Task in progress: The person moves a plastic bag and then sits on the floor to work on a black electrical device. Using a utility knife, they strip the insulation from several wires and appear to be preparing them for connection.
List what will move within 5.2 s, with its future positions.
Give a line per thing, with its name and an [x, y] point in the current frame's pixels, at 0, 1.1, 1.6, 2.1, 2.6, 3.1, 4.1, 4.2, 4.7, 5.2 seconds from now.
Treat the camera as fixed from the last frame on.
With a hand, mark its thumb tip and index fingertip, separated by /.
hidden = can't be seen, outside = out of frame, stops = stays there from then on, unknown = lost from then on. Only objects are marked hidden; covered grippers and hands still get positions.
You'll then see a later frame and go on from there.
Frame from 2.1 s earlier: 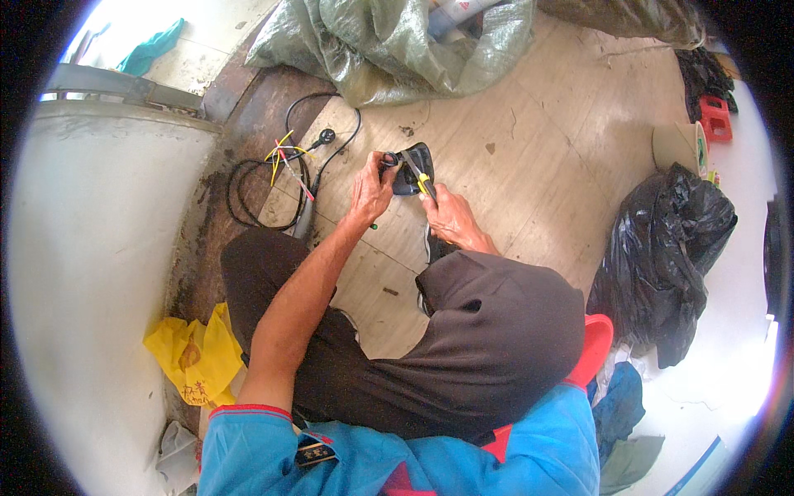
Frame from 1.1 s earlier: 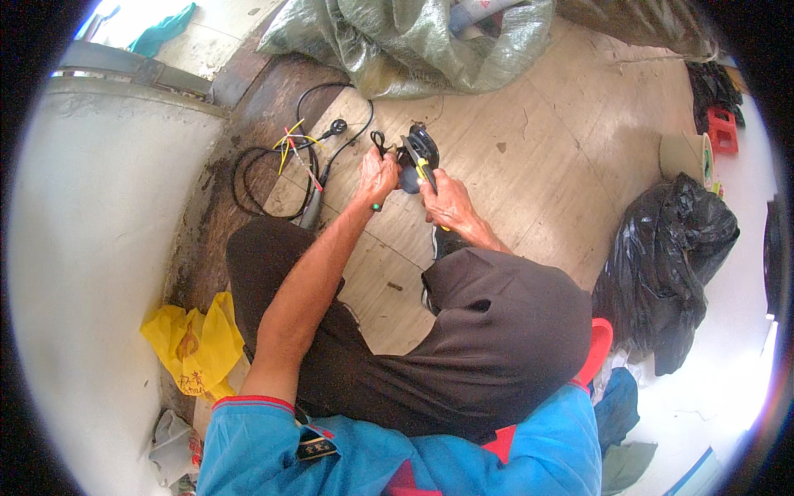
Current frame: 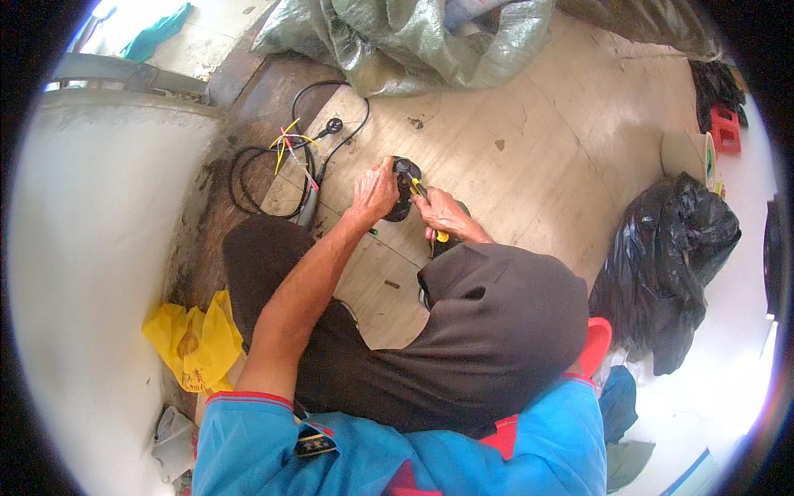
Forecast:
yellow and black utility knife: [419, 190] [407, 194] [404, 195] [404, 197] [406, 195] [404, 193] [415, 191] [415, 193] [419, 186] [404, 184]
black plastic electrical device: [401, 188] [390, 191] [385, 196] [384, 197] [385, 198] [386, 198] [389, 192] stops
short black cable with green connector: hidden [410, 218] [406, 219] [376, 185] [377, 187] [377, 187] [377, 182] [378, 180] [384, 178] [390, 193]
left hand: [393, 176]/[390, 168] [390, 201]/[375, 177] [379, 189]/[368, 184] [372, 185]/[367, 183] [374, 190]/[367, 186] [373, 192]/[369, 188] [381, 186]/[371, 182] [381, 185]/[371, 182] [382, 182]/[374, 182] [393, 190]/[377, 185]
right hand: [415, 198]/[424, 208] [407, 208]/[422, 203] [402, 208]/[417, 205] [402, 206]/[418, 206] [406, 208]/[420, 205] [406, 204]/[420, 200] [413, 201]/[427, 204] [412, 202]/[425, 206] [405, 196]/[417, 195] [394, 195]/[404, 188]

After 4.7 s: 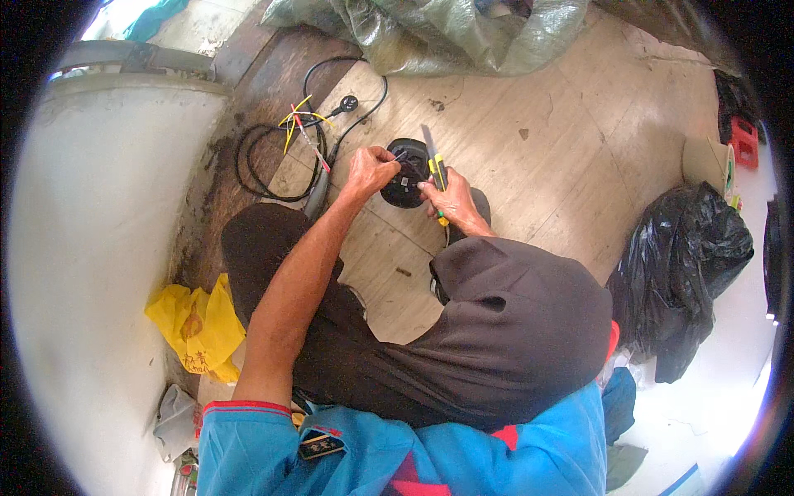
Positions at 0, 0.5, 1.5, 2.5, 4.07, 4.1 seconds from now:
yellow and black utility knife: [437, 171] [421, 169] [427, 175] [417, 179] stops
short black cable with green connector: [399, 161] [406, 178] [369, 196] [383, 187] [386, 196] [386, 196]

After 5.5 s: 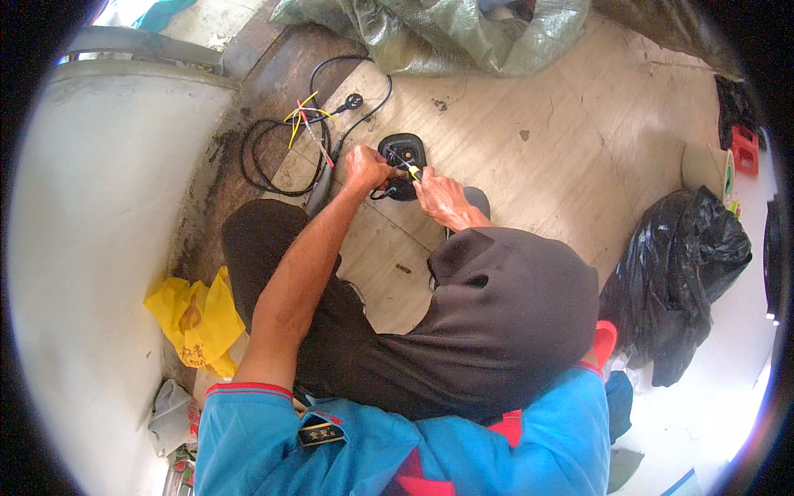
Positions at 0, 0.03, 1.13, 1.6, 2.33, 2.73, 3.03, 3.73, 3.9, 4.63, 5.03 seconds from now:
yellow and black utility knife: [414, 174] [414, 173] [416, 171] [422, 176] [416, 175] [410, 169] [423, 178] [416, 150] [424, 156] [418, 175] [492, 163]
black plastic electrical device: [402, 166] [402, 165] [400, 172] [400, 173] [402, 172] [403, 169] [405, 172] [410, 151] [410, 151] [410, 151] [462, 154]
short black cable with green connector: [382, 193] [382, 193] [375, 173] [383, 176] [384, 194] [386, 200] [387, 195] [397, 203] [387, 199] [363, 149] [363, 123]
left hand: [398, 170]/[383, 173] [399, 170]/[383, 173] [383, 167]/[371, 171] [387, 171]/[376, 168] [389, 175]/[384, 167] [391, 177]/[384, 169] [392, 176]/[384, 171] [404, 194]/[398, 189] [401, 189]/[392, 187] [366, 133]/[364, 138] [366, 110]/[367, 111]
right hand: [416, 185]/[430, 181] [416, 185]/[430, 181] [412, 181]/[427, 181] [418, 186]/[432, 185] [416, 186]/[431, 184] [414, 180]/[426, 176] [430, 190]/[439, 185] [422, 166]/[433, 162] [425, 166]/[438, 167] [413, 188]/[425, 172] [467, 170]/[481, 163]

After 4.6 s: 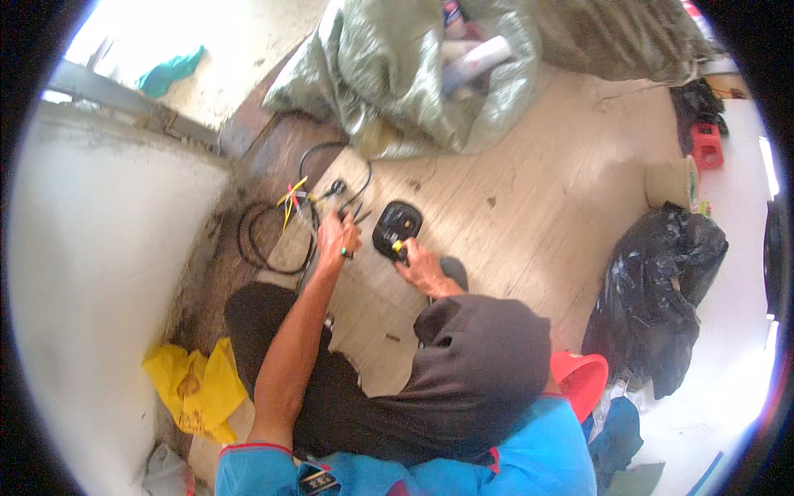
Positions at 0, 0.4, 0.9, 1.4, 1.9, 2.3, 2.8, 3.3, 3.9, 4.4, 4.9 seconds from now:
yellow and black utility knife: [399, 249] [464, 233] [510, 89] [480, 135] [393, 225] [397, 231] [412, 235] stops
black plastic electrical device: [397, 229] [437, 229] [480, 49] hidden hidden hidden hidden hidden hidden hidden hidden
short black cable with green connector: [349, 229] [349, 206] [372, 211] [366, 206] [241, 280] [259, 260] [274, 195] [285, 194] [294, 193] [300, 201] [283, 199]
left hand: [351, 214]/[349, 219] [350, 195]/[351, 195] [377, 197]/[377, 200] [370, 194]/[368, 196] [253, 275]/[251, 278] [270, 256]/[261, 257] [284, 196]/[270, 193] [292, 199]/[281, 190] [295, 202]/[291, 185] [298, 208]/[298, 193] [289, 204]/[282, 194]
right hand: [396, 262]/[405, 246] [442, 242]/[454, 234] [495, 72]/[498, 78] [461, 119]/[461, 124] [386, 236]/[391, 232] [389, 241]/[393, 237] [402, 243]/[407, 243] stops

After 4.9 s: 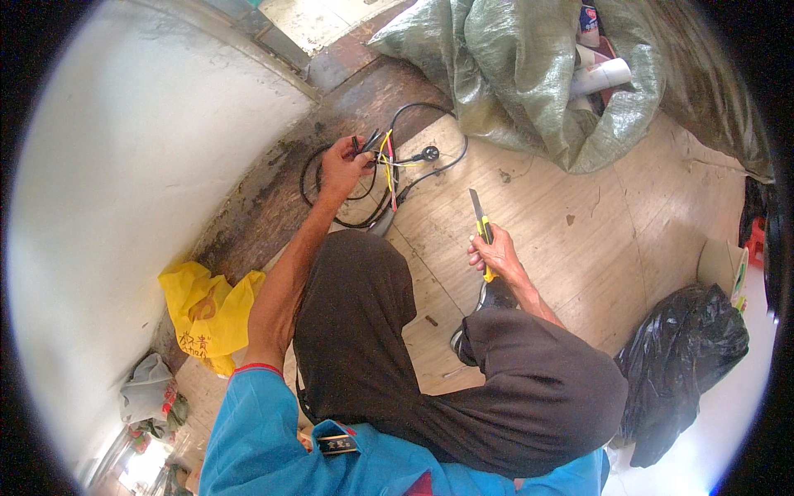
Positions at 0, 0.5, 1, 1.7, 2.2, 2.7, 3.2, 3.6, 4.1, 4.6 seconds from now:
yellow and black utility knife: [484, 232] [483, 231] [482, 232] [482, 233] [483, 233] [491, 226] [553, 150] [572, 149] [530, 99] [540, 112]
short black cable with green connector: [363, 146] [361, 165] hidden hidden hidden hidden [472, 183] [479, 198] [363, 185] [362, 184]
red wire with white sleeve: [392, 174] [392, 174] [390, 178] [387, 176] [387, 178] [380, 185] [481, 175] [513, 193] [505, 183] [546, 177]
yellow and white wires: [386, 156] [386, 156] [384, 157] [391, 165] [379, 169] [373, 156] [506, 149] [507, 156] [360, 160] [378, 168]
left hand: [369, 154]/[363, 141] [361, 175]/[356, 163] [387, 169]/[369, 160] [385, 160]/[376, 157] [377, 160]/[377, 164] [376, 154]/[379, 159] [490, 145]/[490, 149] [499, 154]/[501, 164] [359, 166]/[359, 172] [374, 184]/[367, 181]

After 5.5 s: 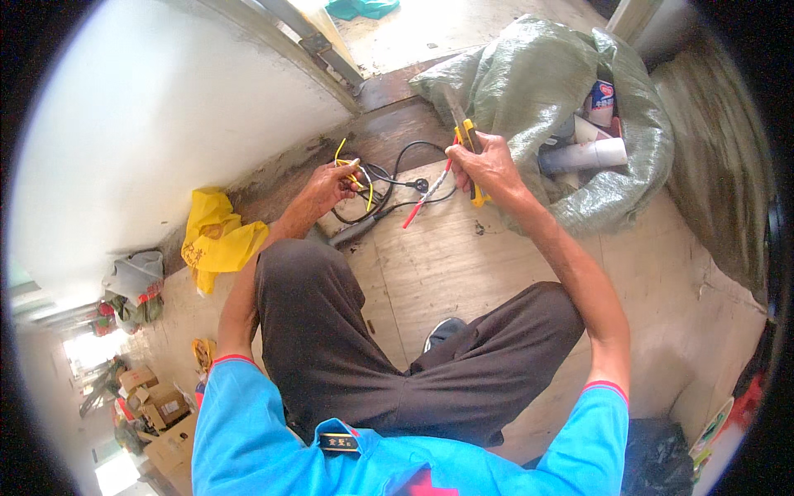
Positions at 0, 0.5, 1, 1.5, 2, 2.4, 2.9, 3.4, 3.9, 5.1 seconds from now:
yellow and black utility knife: [468, 143] [443, 123] [497, 135] [525, 148] [558, 154] [569, 156] [569, 163] [566, 170] [570, 174] [559, 167]
short black cable with green connector: [352, 184] [375, 193] [420, 185] [423, 144] hidden hidden hidden hidden hidden hidden
red wire with white sleeve: [432, 187] [408, 170] [448, 171] [469, 163] [516, 153] [528, 149] [556, 130] [551, 135] [553, 141] [538, 135]
yellow and white wires: [349, 167] [361, 165] [408, 155] [423, 153] [437, 135] stops
left hand: [354, 166]/[357, 168] [376, 168]/[379, 177] [419, 163]/[417, 169] [423, 152]/[416, 137] [514, 155]/[508, 169] [522, 150]/[524, 161] [551, 133]/[555, 146] [546, 138]/[549, 152] [547, 143]/[549, 158] [528, 138]/[540, 154]
right hand: [450, 147]/[455, 159] [425, 128]/[431, 141] [475, 138]/[478, 150] [505, 138]/[506, 145] [543, 138]/[540, 144] [564, 134]/[552, 143] [559, 169]/[578, 175] [554, 177]/[573, 181] [563, 172]/[575, 183] [547, 171]/[554, 180]

